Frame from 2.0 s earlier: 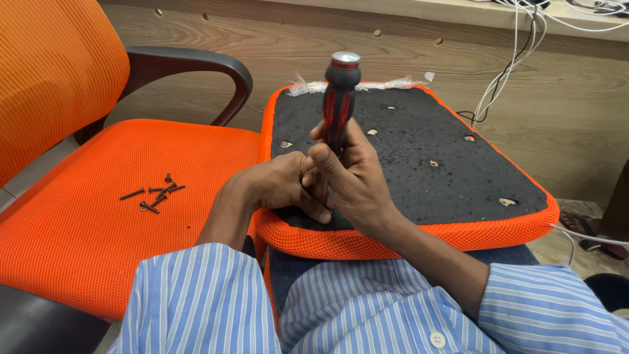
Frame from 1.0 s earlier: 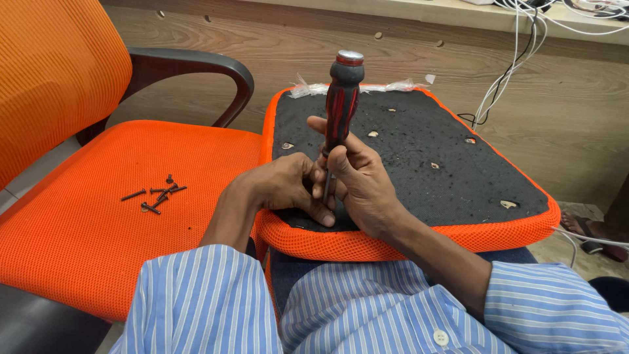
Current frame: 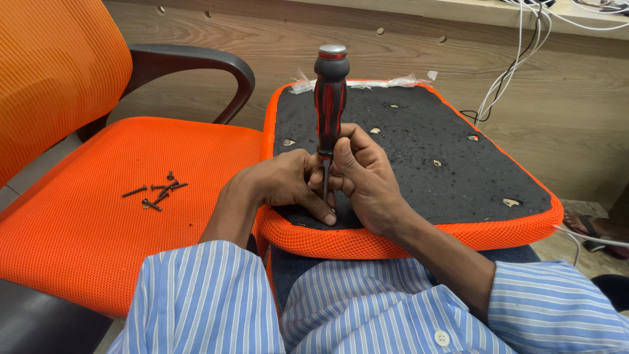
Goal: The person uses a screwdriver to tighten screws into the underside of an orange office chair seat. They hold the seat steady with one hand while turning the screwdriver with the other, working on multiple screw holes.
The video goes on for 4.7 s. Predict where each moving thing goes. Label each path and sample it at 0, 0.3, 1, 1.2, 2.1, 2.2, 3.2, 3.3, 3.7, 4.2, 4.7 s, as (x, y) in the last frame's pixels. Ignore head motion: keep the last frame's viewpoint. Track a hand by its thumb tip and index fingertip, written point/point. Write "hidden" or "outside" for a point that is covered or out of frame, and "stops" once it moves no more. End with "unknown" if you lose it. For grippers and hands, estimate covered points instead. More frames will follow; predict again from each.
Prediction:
red and black screwdriver: (328, 126) (339, 126) (341, 121) (350, 122) (346, 119) (351, 121) (356, 133) (357, 128) (339, 120) (335, 121) (341, 121)
left hand: (324, 224)/(322, 199) (328, 224)/(314, 203) (327, 214)/(316, 199) (327, 217)/(316, 203) (330, 216)/(322, 202) (328, 218)/(323, 204) (329, 215)/(328, 203) (331, 215)/(329, 200) (328, 217)/(330, 201) (330, 220)/(329, 203) (331, 211)/(324, 200)
right hand: (343, 142)/(322, 141) (338, 148)/(326, 137) (348, 138)/(325, 121) (333, 151)/(327, 120) (343, 141)/(340, 110) (334, 148)/(336, 109) (330, 161)/(344, 126) (343, 152)/(348, 123) (341, 145)/(343, 112) (347, 144)/(339, 116) (350, 142)/(339, 117)

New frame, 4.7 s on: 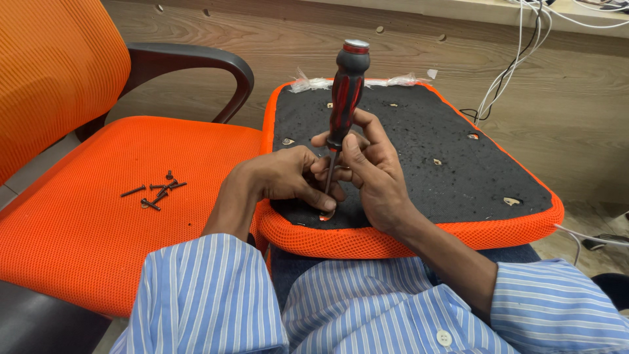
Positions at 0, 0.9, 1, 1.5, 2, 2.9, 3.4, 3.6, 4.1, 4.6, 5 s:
red and black screwdriver: (341, 119) (356, 122) (351, 119) (339, 121) (333, 123) (348, 119) (339, 118) (354, 122) (351, 119) (359, 120) (357, 121)
left hand: (330, 210)/(324, 199) (329, 219)/(322, 203) (329, 217)/(319, 200) (331, 218)/(324, 201) (331, 215)/(329, 188) (330, 214)/(311, 189) (327, 211)/(327, 203) stops
right hand: (350, 140)/(339, 115) (332, 149)/(345, 113) (334, 146)/(337, 108) (334, 148)/(326, 118) (339, 148)/(322, 136) (344, 143)/(344, 107) (345, 142)/(343, 109) (330, 151)/(335, 110) (356, 134)/(336, 109) (347, 146)/(349, 107) (342, 144)/(344, 111)

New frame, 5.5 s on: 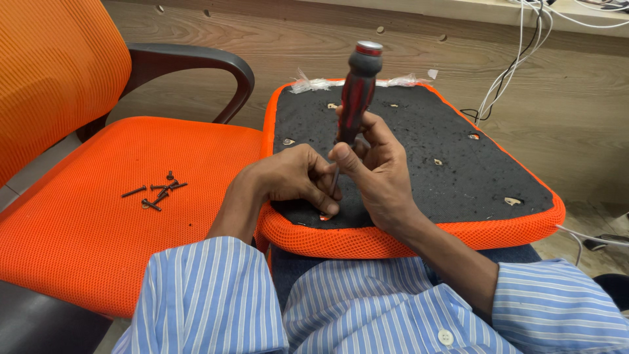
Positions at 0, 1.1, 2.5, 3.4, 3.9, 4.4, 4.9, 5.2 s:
left hand: (334, 215)/(328, 204) (333, 213)/(328, 202) (334, 215)/(318, 194) (337, 218)/(326, 200) stops
right hand: (339, 149)/(340, 111) (336, 152)/(334, 118) (334, 151)/(345, 109) (340, 147)/(349, 116) (339, 149)/(351, 105) (350, 143)/(353, 103) (346, 142)/(345, 105) (331, 152)/(338, 109)

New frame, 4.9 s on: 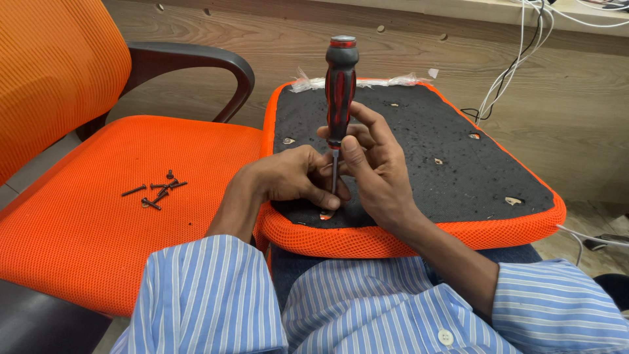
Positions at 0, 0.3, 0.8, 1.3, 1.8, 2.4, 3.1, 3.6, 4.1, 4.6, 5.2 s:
red and black screwdriver: (338, 117) (345, 118) (349, 118) (358, 118) (353, 118) (345, 118) (353, 118) (351, 119) (341, 118) (347, 119) (347, 121)
right hand: (346, 142)/(345, 105) (331, 152)/(339, 109) (333, 151)/(349, 108) (338, 147)/(345, 101) (343, 146)/(344, 103) (345, 144)/(344, 105) (344, 143)/(355, 105) (335, 152)/(345, 103) (343, 146)/(343, 105) (348, 144)/(344, 115) (348, 145)/(350, 118)

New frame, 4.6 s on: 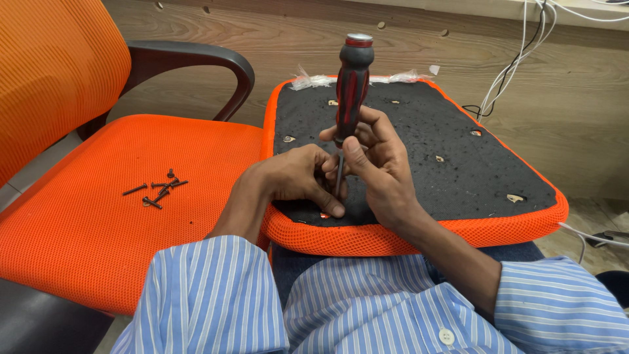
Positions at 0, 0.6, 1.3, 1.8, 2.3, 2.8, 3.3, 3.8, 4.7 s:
red and black screwdriver: (347, 116) (347, 118) (353, 116) stops
right hand: (349, 141)/(344, 112) (348, 142)/(350, 115) (349, 139)/(341, 109) (349, 140)/(359, 96) (351, 137)/(353, 97) (348, 139)/(349, 101) (339, 146)/(345, 101) stops

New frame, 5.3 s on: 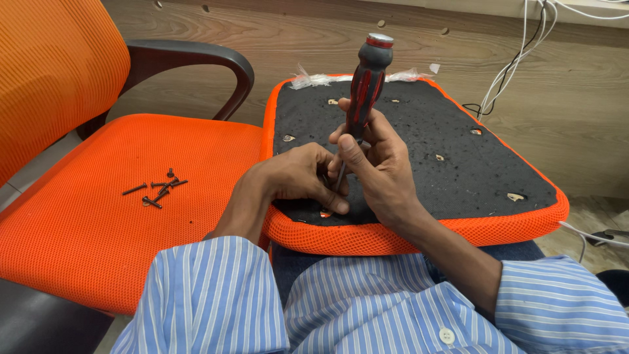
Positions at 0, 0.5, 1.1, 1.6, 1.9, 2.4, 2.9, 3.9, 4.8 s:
left hand: (343, 213)/(339, 196) (342, 216)/(332, 200) (340, 208)/(336, 198) (342, 203)/(344, 194) (339, 211)/(330, 195) (340, 201)/(342, 193) (341, 207)/(335, 191) (335, 202)/(330, 195) (337, 212)/(329, 198)
right hand: (343, 142)/(343, 103) (346, 140)/(343, 102) (346, 142)/(341, 107) (350, 138)/(344, 106) (356, 134)/(345, 105) (354, 136)/(344, 106) (354, 135)/(344, 107) (355, 134)/(341, 106) (343, 142)/(340, 104)

